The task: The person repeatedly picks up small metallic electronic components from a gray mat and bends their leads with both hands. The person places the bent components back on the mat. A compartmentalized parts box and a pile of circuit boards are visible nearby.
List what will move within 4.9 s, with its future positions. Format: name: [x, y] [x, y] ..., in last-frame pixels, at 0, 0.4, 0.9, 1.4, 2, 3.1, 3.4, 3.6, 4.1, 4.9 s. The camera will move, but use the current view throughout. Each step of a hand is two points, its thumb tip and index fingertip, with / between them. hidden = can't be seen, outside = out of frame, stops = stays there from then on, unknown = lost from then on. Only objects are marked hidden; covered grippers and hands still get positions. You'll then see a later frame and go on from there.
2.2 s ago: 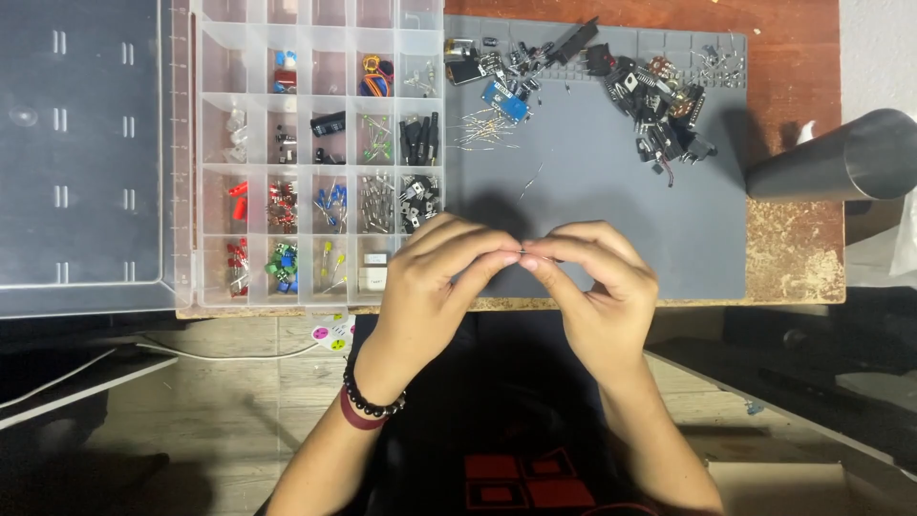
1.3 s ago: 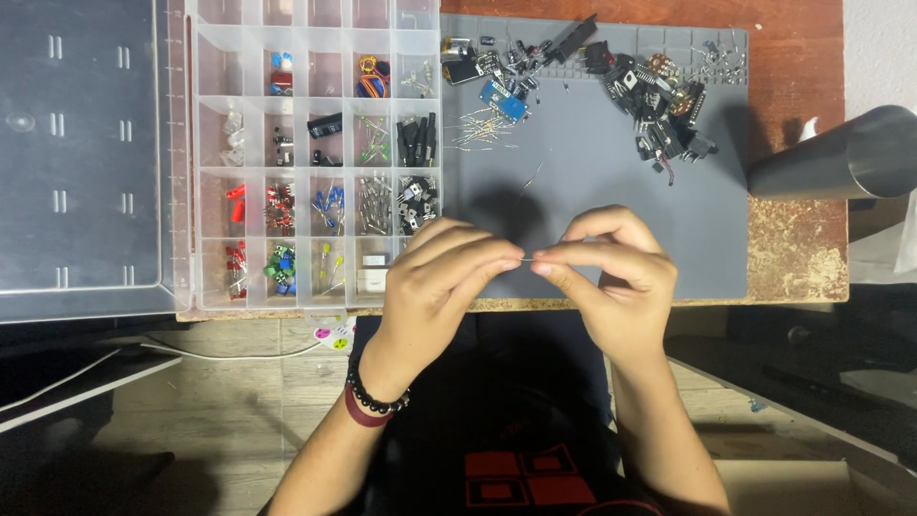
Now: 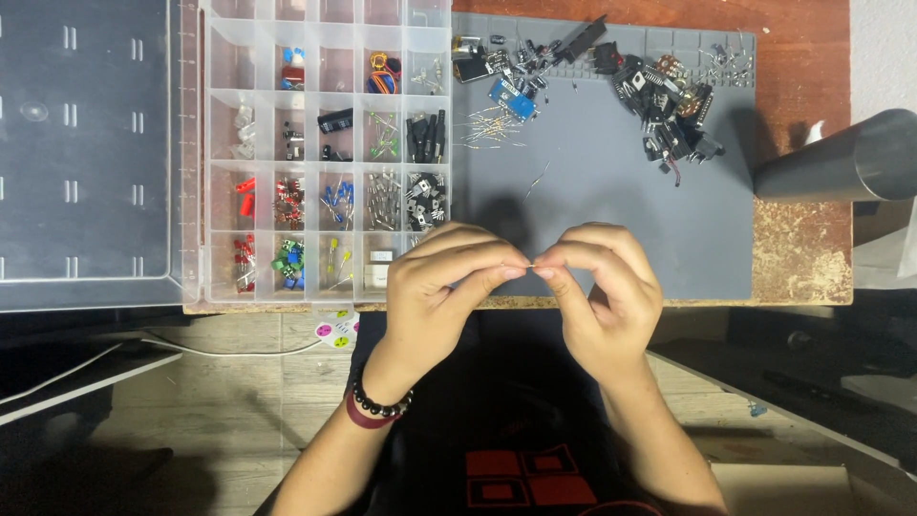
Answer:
small resistor with wire leads: [532, 267] [529, 263] [533, 268] [531, 271] [526, 261] [493, 250] [455, 283] [427, 270] hidden hidden
small resistor with wire leads: [536, 181] [536, 181] [536, 181] [536, 181] [536, 181] [536, 181] [536, 181] [536, 181] [536, 181] [532, 202]
left hand: [520, 266]/[528, 262] [529, 268]/[528, 255] [527, 267]/[530, 264] [524, 272]/[524, 271] [519, 263]/[525, 246] [473, 242]/[473, 239] [337, 212]/[339, 213] [358, 224]/[357, 221] [370, 220]/[370, 217] [491, 235]/[496, 207]
right hand: [542, 253]/[540, 261] [543, 255]/[545, 261] [542, 254]/[540, 262] [542, 259]/[540, 268] [534, 259]/[534, 264] [512, 250]/[517, 256] [456, 284]/[469, 296] [431, 272]/[438, 284] [436, 272]/[451, 267] [540, 198]/[542, 202]

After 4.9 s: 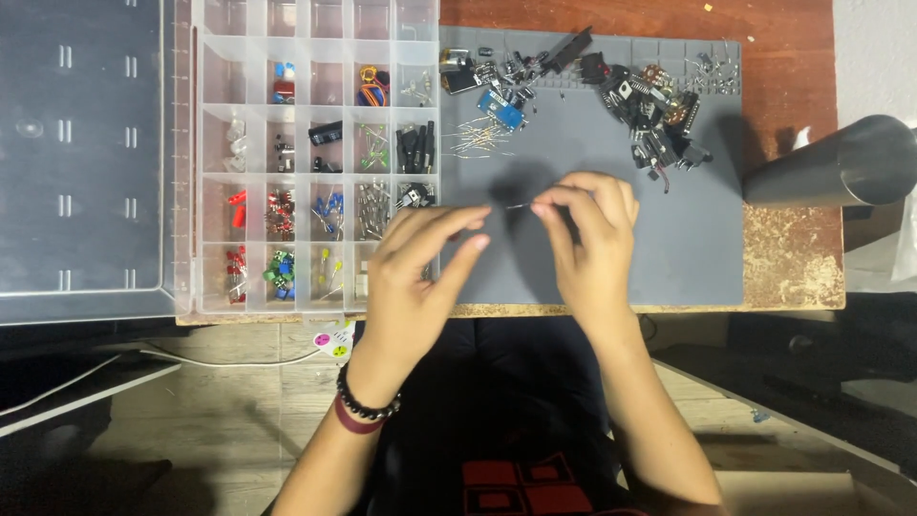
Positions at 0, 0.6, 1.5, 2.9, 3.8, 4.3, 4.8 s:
small resistor with wire leads: [527, 205] [543, 243] [541, 250] [535, 237] [528, 244] hidden hidden
left hand: [487, 237]/[491, 209] [531, 256]/[538, 248] [530, 253]/[539, 243] [527, 235]/[534, 233] [517, 239]/[522, 236] [416, 295]/[419, 295] [434, 275]/[441, 262]
right hand: [535, 201]/[537, 205] [552, 238]/[554, 241] [550, 241]/[548, 247] [539, 231]/[540, 233] [546, 238]/[542, 249] [562, 239]/[565, 245] [541, 179]/[546, 171]

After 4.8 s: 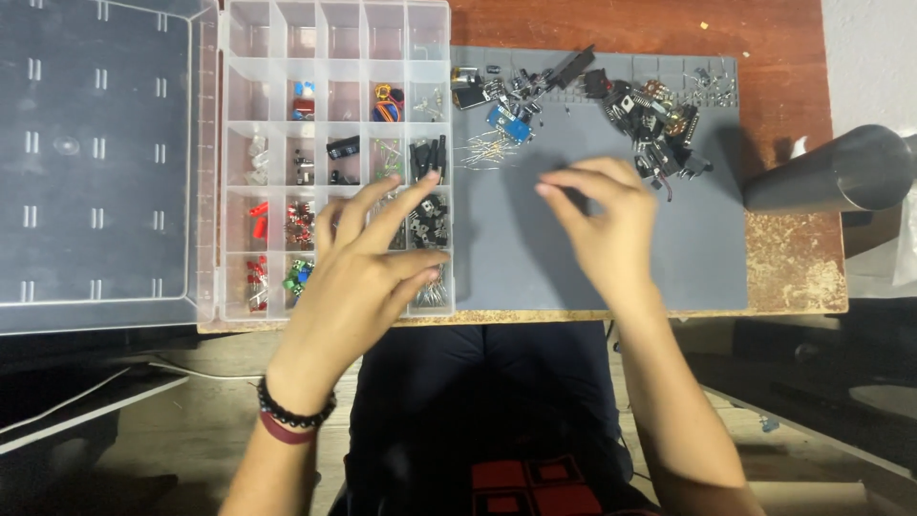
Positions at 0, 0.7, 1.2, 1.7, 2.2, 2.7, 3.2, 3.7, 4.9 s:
small resistor with wire leads: [486, 168] [474, 168] [523, 237] [532, 256] [535, 261] [527, 262] [529, 265] [532, 256] [526, 263]
left hand: [438, 279]/[445, 266] [444, 247]/[449, 219] [512, 238]/[523, 231] [523, 257]/[531, 248] [523, 268]/[532, 263] [514, 281]/[514, 252] [517, 265]/[528, 258] [479, 236]/[494, 237] [523, 259]/[523, 257]
right hand: [540, 186]/[544, 179] [480, 173]/[482, 173] [524, 246]/[525, 237] [542, 250]/[536, 251] [543, 255]/[540, 257] [540, 256]/[537, 259] [542, 259]/[535, 261] [547, 250]/[542, 254] [533, 259]/[533, 261]

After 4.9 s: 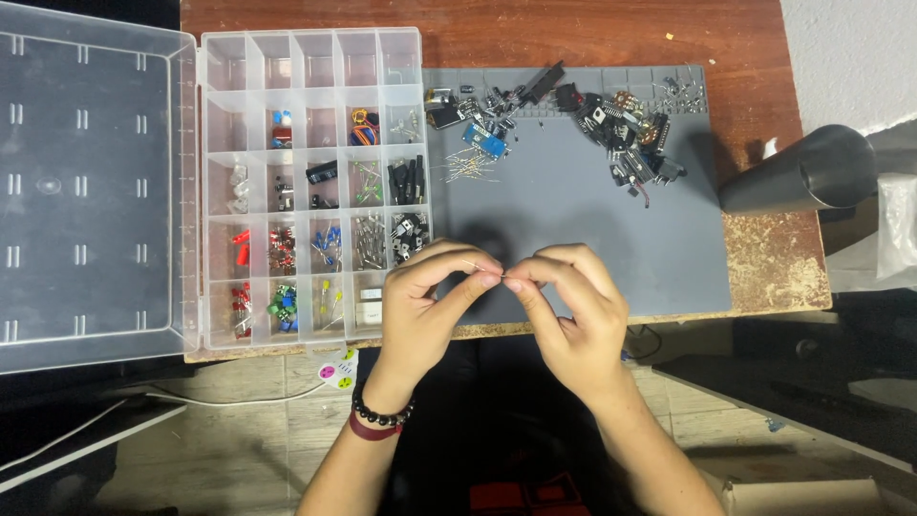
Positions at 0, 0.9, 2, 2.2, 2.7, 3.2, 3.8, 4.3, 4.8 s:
small resistor with wire leads: [503, 277] [502, 261] [437, 311] [422, 304] hidden hidden hidden hidden hidden
bunch of beige resistors: [470, 165] [470, 165] [470, 165] [470, 165] [470, 165] [449, 167] [479, 207] [480, 240] [495, 233]
left hand: [501, 273]/[501, 270] [494, 268]/[495, 260] [337, 244]/[339, 242] [353, 247]/[349, 242] [361, 251]/[355, 243] [409, 268]/[404, 262] [436, 276]/[434, 271] [475, 280]/[478, 277] [481, 276]/[484, 273]
right hand: [512, 272]/[510, 273] [498, 274]/[510, 261] [443, 316]/[458, 336] [427, 312]/[439, 318] [427, 265]/[437, 271] [458, 175]/[456, 160] [485, 207]/[491, 207] [514, 239]/[510, 223] [526, 236]/[529, 235]

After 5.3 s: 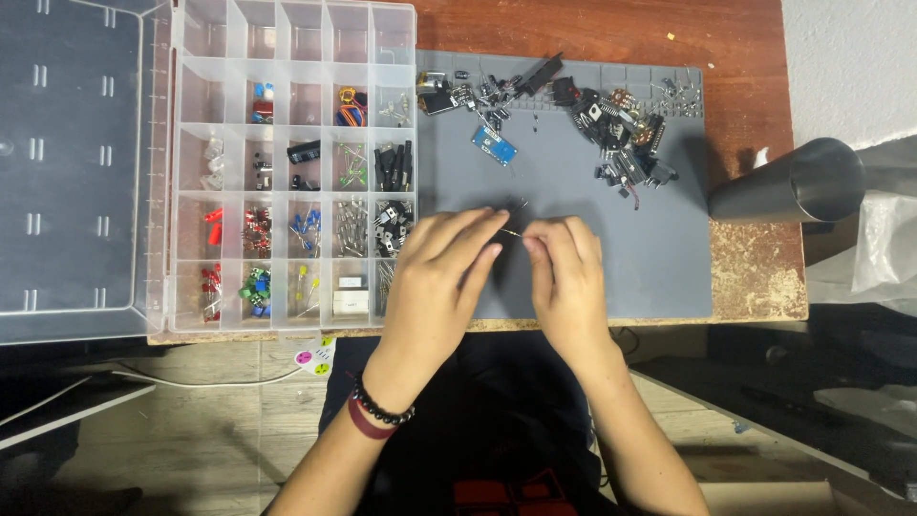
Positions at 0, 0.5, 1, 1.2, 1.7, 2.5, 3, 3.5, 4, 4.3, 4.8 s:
small resistor with wire leads: [517, 234] [504, 239] [501, 254] [503, 265] [508, 269] [504, 273] [509, 269] [504, 273] [500, 287] [496, 278] [497, 278]
left hand: [496, 242]/[510, 214] [493, 242]/[499, 237] [492, 259]/[504, 253] [487, 267]/[505, 264] [486, 272]/[500, 273] [494, 273]/[506, 270] [502, 274]/[509, 265] [498, 276]/[500, 271] [491, 287]/[497, 285] [495, 286]/[492, 275] [493, 283]/[487, 277]
right hand: [527, 236]/[524, 240] [508, 246]/[511, 237] [506, 251]/[505, 248] [508, 267]/[509, 267] [509, 272]/[518, 265] [509, 275]/[510, 275] [518, 263]/[511, 264] [510, 268]/[509, 267] [510, 280]/[505, 287] [504, 275]/[502, 278] [507, 269]/[502, 273]

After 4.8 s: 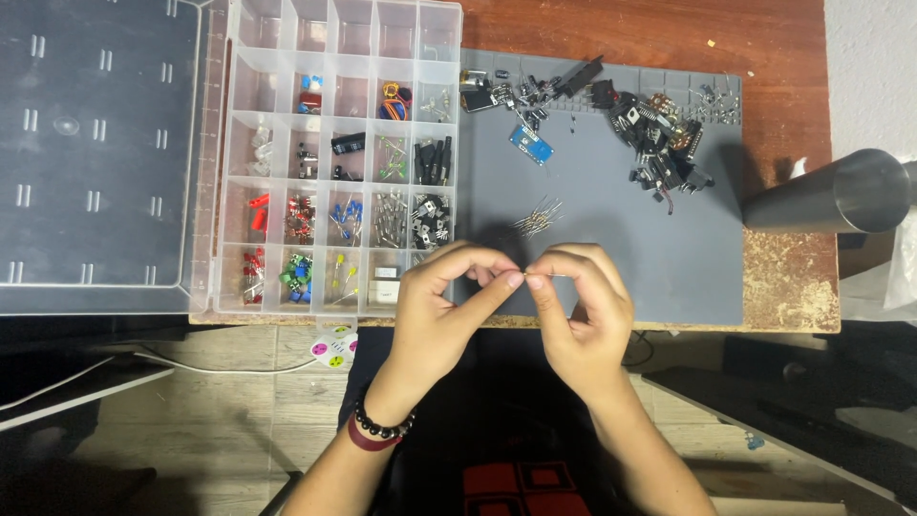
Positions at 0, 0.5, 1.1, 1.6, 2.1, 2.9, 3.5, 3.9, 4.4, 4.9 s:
small resistor with wire leads: [524, 274] [520, 272] [464, 287] hidden hidden hidden hidden hidden hidden hidden
small resistor with wire leads: hidden hidden hidden hidden hidden [520, 237] [537, 254] [535, 257] [550, 251] [537, 257]
left hand: [520, 279]/[515, 272] [509, 273]/[504, 269] [402, 256]/[398, 249] [404, 255]/[394, 247] [427, 254]/[420, 250] [506, 252]/[510, 221] [519, 259]/[532, 255] [523, 262]/[533, 252] [502, 250]/[508, 241] [526, 260]/[526, 259]
right hand: [535, 265]/[529, 269] [539, 264]/[533, 270] [473, 292]/[472, 294] [426, 311]/[429, 299] [498, 252]/[496, 234] [533, 237]/[531, 235] [547, 249]/[544, 249] [545, 251]/[543, 250] [564, 245]/[562, 246] [544, 253]/[544, 255]

